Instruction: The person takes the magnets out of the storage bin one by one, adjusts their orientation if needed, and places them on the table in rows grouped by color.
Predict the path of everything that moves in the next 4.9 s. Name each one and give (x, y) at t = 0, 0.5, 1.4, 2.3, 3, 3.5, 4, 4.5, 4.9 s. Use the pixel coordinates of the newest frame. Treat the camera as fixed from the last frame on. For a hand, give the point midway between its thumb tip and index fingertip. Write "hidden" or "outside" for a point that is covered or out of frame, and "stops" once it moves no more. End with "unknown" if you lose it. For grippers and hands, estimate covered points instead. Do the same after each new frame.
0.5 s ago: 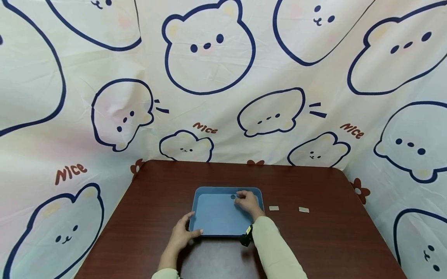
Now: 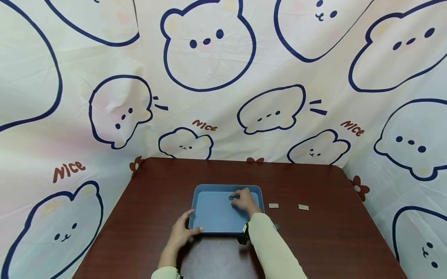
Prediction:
small dark round magnet: (231, 198) (231, 202) (232, 202) (236, 206) (250, 208) (263, 211) (276, 214) (289, 217) (298, 220)
right hand: (228, 199) (226, 201) (227, 201) (231, 207) (246, 210) (259, 212) (272, 215) (284, 217) (293, 220)

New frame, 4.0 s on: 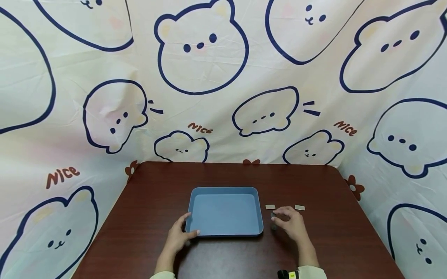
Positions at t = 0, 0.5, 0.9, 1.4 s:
small dark round magnet: (272, 215) (285, 217) (294, 220) (302, 224)
right hand: (268, 216) (280, 218) (290, 220) (298, 225)

